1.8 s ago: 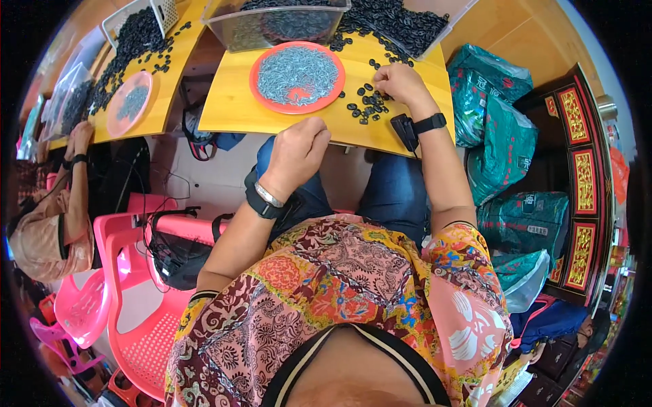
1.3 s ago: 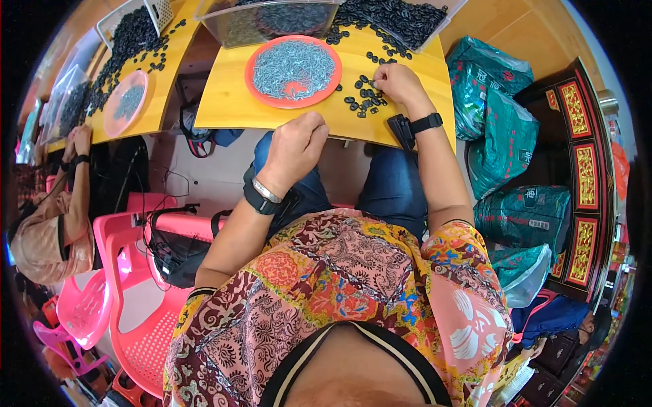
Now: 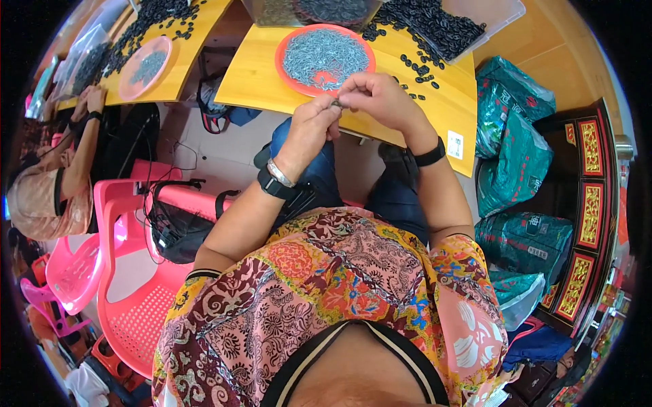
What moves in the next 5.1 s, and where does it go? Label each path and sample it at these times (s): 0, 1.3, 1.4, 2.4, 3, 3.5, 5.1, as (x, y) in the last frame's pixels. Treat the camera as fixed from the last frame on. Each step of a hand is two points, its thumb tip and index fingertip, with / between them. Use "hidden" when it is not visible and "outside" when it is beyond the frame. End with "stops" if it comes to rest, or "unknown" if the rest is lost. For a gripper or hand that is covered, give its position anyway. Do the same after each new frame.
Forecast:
small black plastic insert: (337, 102) (331, 98) (331, 97) (330, 99) (350, 113) (350, 111) (330, 94)
left hand: (337, 109)/(340, 117) (329, 102)/(335, 110) (328, 102)/(334, 110) (327, 102)/(332, 111) (349, 118)/(350, 126) (348, 116)/(347, 122) (329, 99)/(334, 108)
right hand: (343, 99)/(340, 98) (335, 61)/(337, 65) (337, 61)/(335, 62) (343, 68)/(339, 61) (324, 78)/(325, 75) (327, 72)/(327, 73) (338, 90)/(337, 91)

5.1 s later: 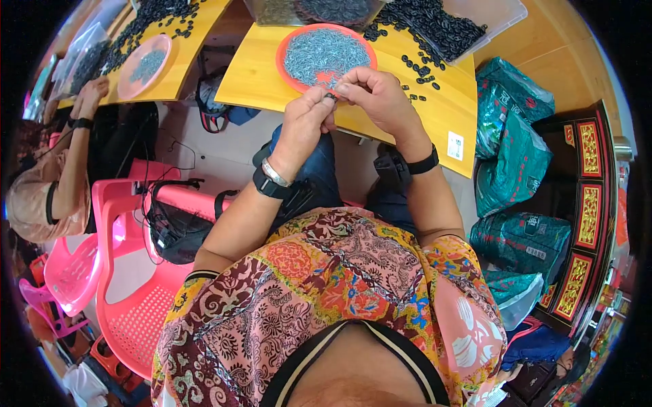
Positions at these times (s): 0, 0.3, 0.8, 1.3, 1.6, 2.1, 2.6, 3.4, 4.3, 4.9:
black oval plastic buckle: hidden hidden hidden hidden hidden (403, 101) (401, 100) (388, 91) (333, 93) (335, 100)
right hand: (339, 90)/(337, 91) (338, 89)/(336, 92) (336, 90)/(336, 93) (333, 98)/(334, 100) (341, 102)/(339, 100) (410, 102)/(410, 97) (403, 106)/(407, 102) (394, 90)/(390, 84) (343, 96)/(340, 90) (340, 100)/(335, 91)

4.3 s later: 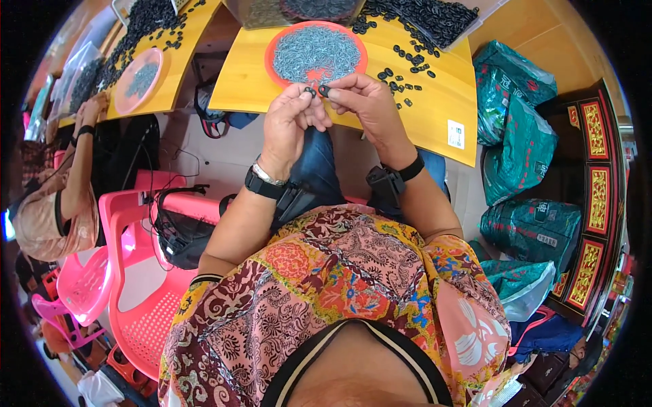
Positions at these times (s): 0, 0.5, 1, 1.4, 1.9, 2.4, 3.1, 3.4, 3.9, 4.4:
left hand: (308, 94)/(319, 99) (315, 98)/(326, 104) (313, 96)/(325, 101) (313, 97)/(323, 104) (318, 101)/(323, 110) (319, 101)/(324, 109) (316, 101)/(324, 107) (316, 100)/(325, 106) (317, 102)/(326, 110) (318, 100)/(329, 111)
right hand: (335, 93)/(331, 87) (331, 97)/(326, 89) (331, 99)/(324, 85) (335, 102)/(330, 95) (334, 88)/(329, 84) (333, 86)/(328, 83) (328, 96)/(323, 88) (329, 95)/(324, 87) (327, 100)/(322, 91) (330, 110)/(327, 94)

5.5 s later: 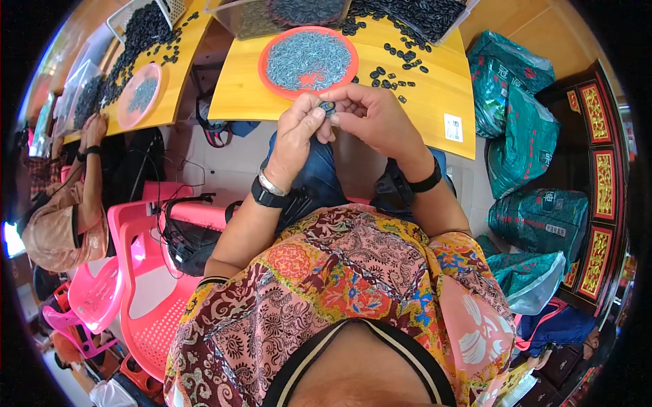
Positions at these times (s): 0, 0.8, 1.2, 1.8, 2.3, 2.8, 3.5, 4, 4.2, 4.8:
black oval plastic buckle: (327, 106) (333, 110) (331, 107) (330, 106) (328, 108) (328, 108) (330, 109) outside hidden hidden
left hand: (320, 110)/(327, 116) (326, 112)/(325, 122) (325, 112)/(329, 117) (326, 118)/(323, 107) (328, 119)/(322, 111) (327, 118)/(322, 109) (328, 118)/(324, 110) (330, 112)/(324, 113) (333, 111)/(326, 114) (336, 121)/(332, 122)
right hand: (333, 118)/(320, 101) (337, 122)/(329, 107) (337, 117)/(327, 102) (338, 119)/(328, 101) (337, 118)/(325, 101) (339, 117)/(325, 101) (336, 118)/(328, 106) outside (372, 7)/outside (399, 82)/(399, 76)

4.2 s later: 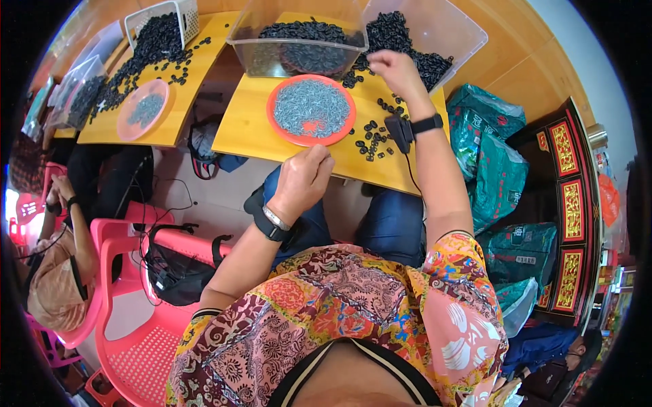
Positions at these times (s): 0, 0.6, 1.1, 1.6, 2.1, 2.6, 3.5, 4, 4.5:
small black plastic insert: hidden (382, 130) (376, 144) (338, 95) (312, 107) (307, 103) (307, 109) (307, 112) (316, 116)
left hand: (330, 160)/(324, 162) (332, 168)/(327, 169) (304, 193)/(301, 194) (318, 118)/(320, 123) (308, 112)/(308, 117) (306, 109)/(310, 113) (291, 108)/(297, 112) (303, 114)/(309, 117) (312, 120)/(313, 120)
right hand: (373, 63)/(372, 54) (386, 134)/(386, 128) (379, 133)/(382, 132) (344, 100)/(340, 96) (319, 108)/(314, 106) (314, 106)/(310, 104) (321, 119)/(323, 117) (325, 110)/(322, 109) (329, 113)/(328, 111)

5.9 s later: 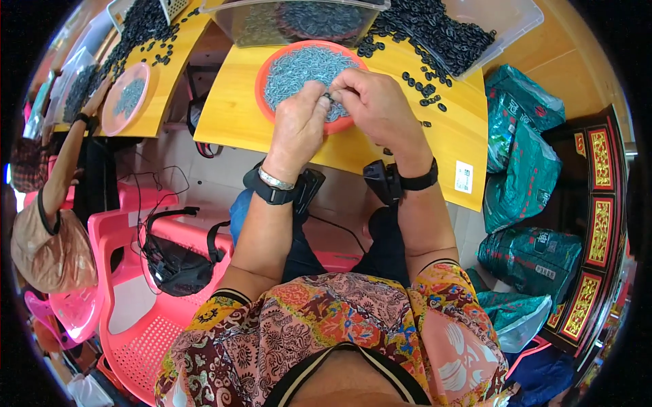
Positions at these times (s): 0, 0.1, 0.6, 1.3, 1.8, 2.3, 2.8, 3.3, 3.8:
black oval plastic buckle: hidden hidden (424, 90) (414, 90) (362, 81) (330, 85) (326, 89) stops
right hand: (340, 90)/(340, 89) (337, 91)/(337, 90) (431, 95)/(430, 85) (415, 100)/(419, 91) (363, 90)/(365, 77) (343, 87)/(339, 80) (338, 92)/(334, 84) (326, 103)/(322, 84) (329, 106)/(325, 86)

